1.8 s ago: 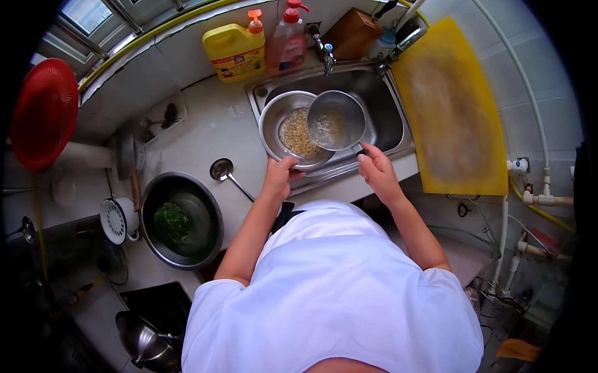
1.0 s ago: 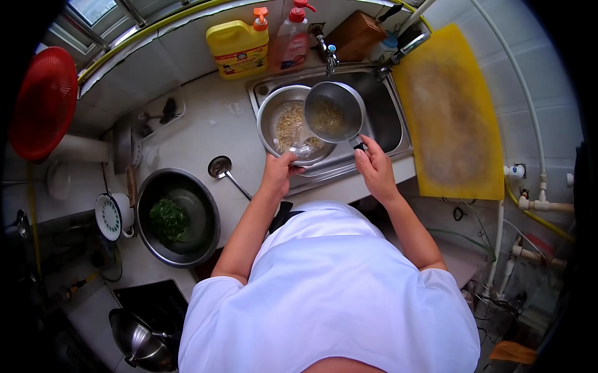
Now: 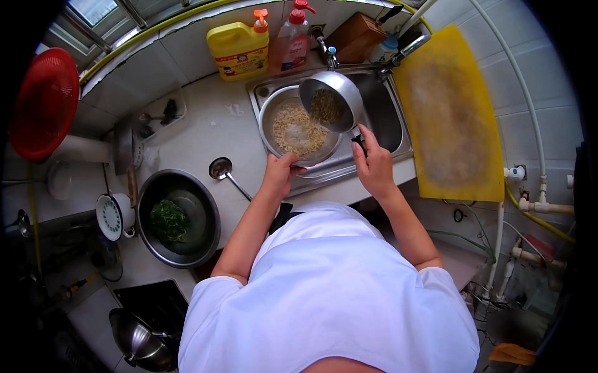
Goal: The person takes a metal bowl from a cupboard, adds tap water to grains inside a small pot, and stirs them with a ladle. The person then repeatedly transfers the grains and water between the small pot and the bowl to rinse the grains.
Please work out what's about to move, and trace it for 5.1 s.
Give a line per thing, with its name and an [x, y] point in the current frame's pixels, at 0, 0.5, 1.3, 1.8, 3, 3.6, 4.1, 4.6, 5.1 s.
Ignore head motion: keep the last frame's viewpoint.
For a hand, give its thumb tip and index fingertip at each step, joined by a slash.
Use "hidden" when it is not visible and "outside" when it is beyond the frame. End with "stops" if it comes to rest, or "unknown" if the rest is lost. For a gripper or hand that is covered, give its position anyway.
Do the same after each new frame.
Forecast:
steel bowl with grains: [299, 126] [291, 122] [292, 116] [293, 113] [291, 128] [296, 126] [295, 126] [300, 126] [300, 127]
small metal pot with black handle: [331, 102] [368, 113] [333, 132] [333, 134] [341, 119] [338, 111] [343, 110] [345, 96] [343, 109]
left hand: [296, 156]/[295, 140] [287, 154]/[285, 138] [287, 151]/[269, 126] [287, 149]/[265, 118] [289, 156]/[287, 143] [293, 155]/[291, 141] [292, 156]/[290, 143] [295, 156]/[293, 141] [297, 158]/[295, 142]
right hand: [357, 144]/[362, 126] [377, 146]/[375, 151] [339, 158]/[333, 159] [340, 161]/[334, 160] [363, 154]/[357, 144] [359, 151]/[358, 137] [364, 154]/[365, 139] [368, 146]/[373, 126] [363, 148]/[355, 140]

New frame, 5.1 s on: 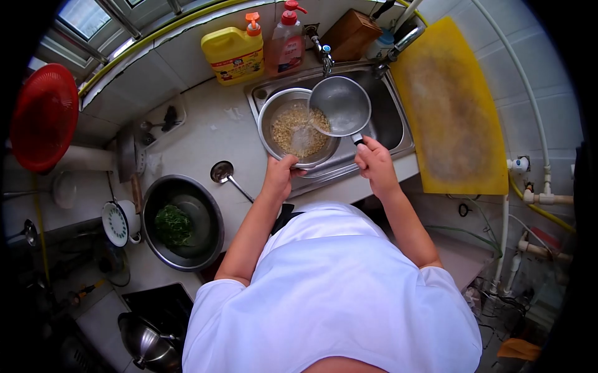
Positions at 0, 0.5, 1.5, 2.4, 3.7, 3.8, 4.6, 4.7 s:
steel bowl with grains: [298, 128] [295, 121] [297, 113] [270, 120] [301, 130] [300, 130] [306, 126] [308, 126]
small metal pot with black handle: [339, 107] [354, 124] [338, 134] [350, 122] [337, 112] [339, 115] [343, 97] [342, 95]
left hand: [296, 158]/[294, 143] [291, 155]/[281, 134] [291, 153]/[268, 118] [271, 152]/[268, 138] [299, 158]/[298, 144] [298, 159]/[297, 143] [302, 156]/[303, 142] [304, 156]/[305, 142]
right hand: [360, 146]/[353, 138] [365, 152]/[363, 154] [349, 163]/[343, 159] [370, 159]/[365, 149] [360, 155]/[360, 139] [361, 157]/[361, 141] [368, 148]/[373, 125] [368, 146]/[373, 123]

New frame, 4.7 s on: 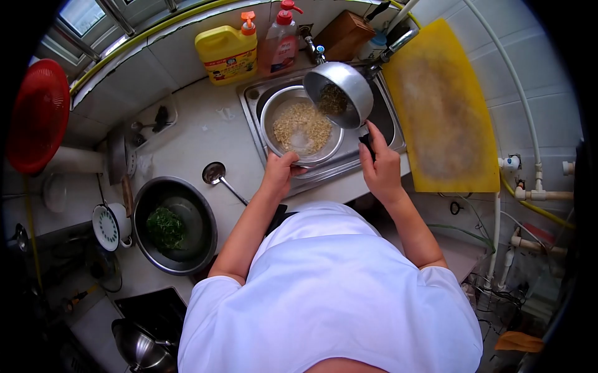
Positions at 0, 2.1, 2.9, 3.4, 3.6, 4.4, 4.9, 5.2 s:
steel bowl with grains: [302, 126] [293, 112] [268, 123] [298, 133] [300, 131] stops
small metal pot with black handle: [338, 95] [333, 132] [340, 120] [337, 116] [338, 115] [340, 109] [341, 107] [343, 97]
left hand: [298, 156]/[299, 142] [286, 151]/[264, 118] [269, 154]/[268, 143] [294, 163]/[294, 148] [296, 161]/[296, 146] stops
right hand: [363, 146]/[369, 123] [340, 161]/[335, 160] [363, 156]/[357, 148] [358, 155]/[356, 139] [360, 157]/[357, 141] [362, 154]/[364, 137] [365, 154]/[369, 134] [368, 148]/[373, 125]

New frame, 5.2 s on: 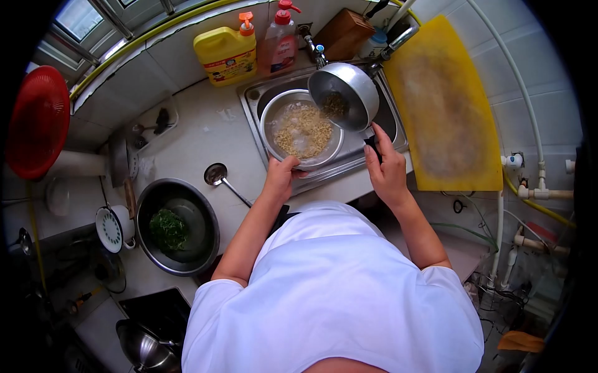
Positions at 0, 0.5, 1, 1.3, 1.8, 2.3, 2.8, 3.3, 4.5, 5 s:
steel bowl with grains: [302, 130] [298, 129] [290, 116] [289, 114] [291, 111] [283, 106] [266, 122] [294, 131] stops
small metal pot with black handle: [343, 97] [347, 107] [345, 126] [335, 130] [335, 131] [338, 129] [337, 117] [335, 115] [335, 110] [333, 102]
left hand: [297, 160]/[299, 145] [295, 160]/[294, 144] [289, 152]/[278, 129] [285, 149]/[271, 127] [288, 146]/[268, 122] [280, 144]/[279, 127] [269, 153]/[268, 141] [291, 161]/[291, 146] stops
right hand: [369, 148]/[373, 125] [367, 147]/[360, 142] [357, 156]/[353, 154] [344, 160]/[339, 157] [345, 162]/[339, 158] [354, 162]/[348, 159] [362, 157]/[358, 141] [358, 158]/[357, 140] [361, 158]/[364, 135] [359, 152]/[364, 129]

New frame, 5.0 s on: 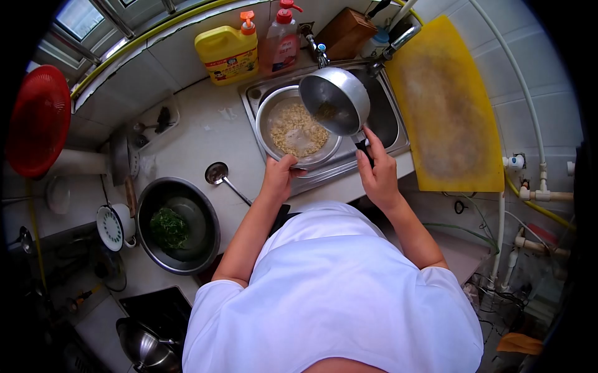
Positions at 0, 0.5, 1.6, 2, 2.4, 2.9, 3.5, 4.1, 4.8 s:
steel bowl with grains: [298, 127] [291, 122] [287, 112] [287, 110] [260, 112] [290, 128] [297, 128] [298, 128] [301, 125]
small metal pot with black handle: [335, 102] [365, 114] [333, 132] [335, 133] [342, 122] [344, 116] [338, 110] [340, 106] [341, 98]
left hand: [295, 159]/[294, 141] [288, 156]/[284, 138] [284, 152]/[261, 121] [283, 150]/[262, 121] [265, 147]/[262, 130] [288, 158]/[287, 145] [295, 158]/[293, 142] stops
right hand: [361, 152]/[366, 129] [374, 149]/[370, 142] [345, 164]/[338, 159] [346, 163]/[340, 160] [367, 161]/[359, 147] [369, 161]/[366, 141] [361, 157]/[361, 136] [363, 155]/[365, 134] [366, 155]/[372, 128]

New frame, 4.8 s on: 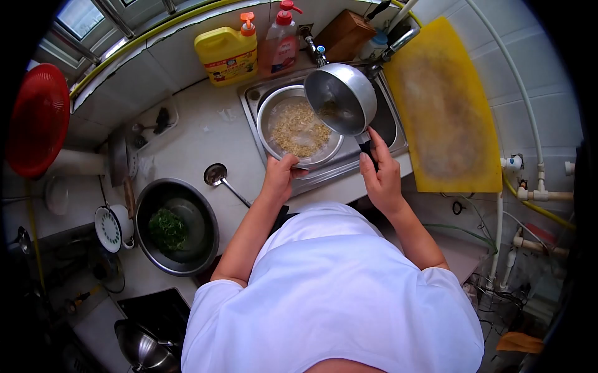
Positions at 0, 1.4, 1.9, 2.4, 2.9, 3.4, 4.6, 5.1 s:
steel bowl with grains: [300, 126] [284, 118] [283, 114] [283, 114] [259, 117] [229, 129] stops
small metal pot with black handle: [340, 100] [337, 128] [336, 129] [334, 129] [350, 121] [344, 121] [343, 123] [346, 114]
steel ladle: [224, 182] [224, 182] [224, 182] [224, 182] [224, 182] [224, 182] [227, 186] [266, 165]
left hand: [296, 159]/[294, 139] [281, 155]/[273, 133] [279, 151]/[265, 128] [281, 153]/[259, 126] [259, 153]/[258, 138] [242, 148]/[241, 144] [237, 204]/[230, 205] [263, 196]/[268, 184]
right hand: [365, 156]/[371, 129] [348, 162]/[344, 152] unknown

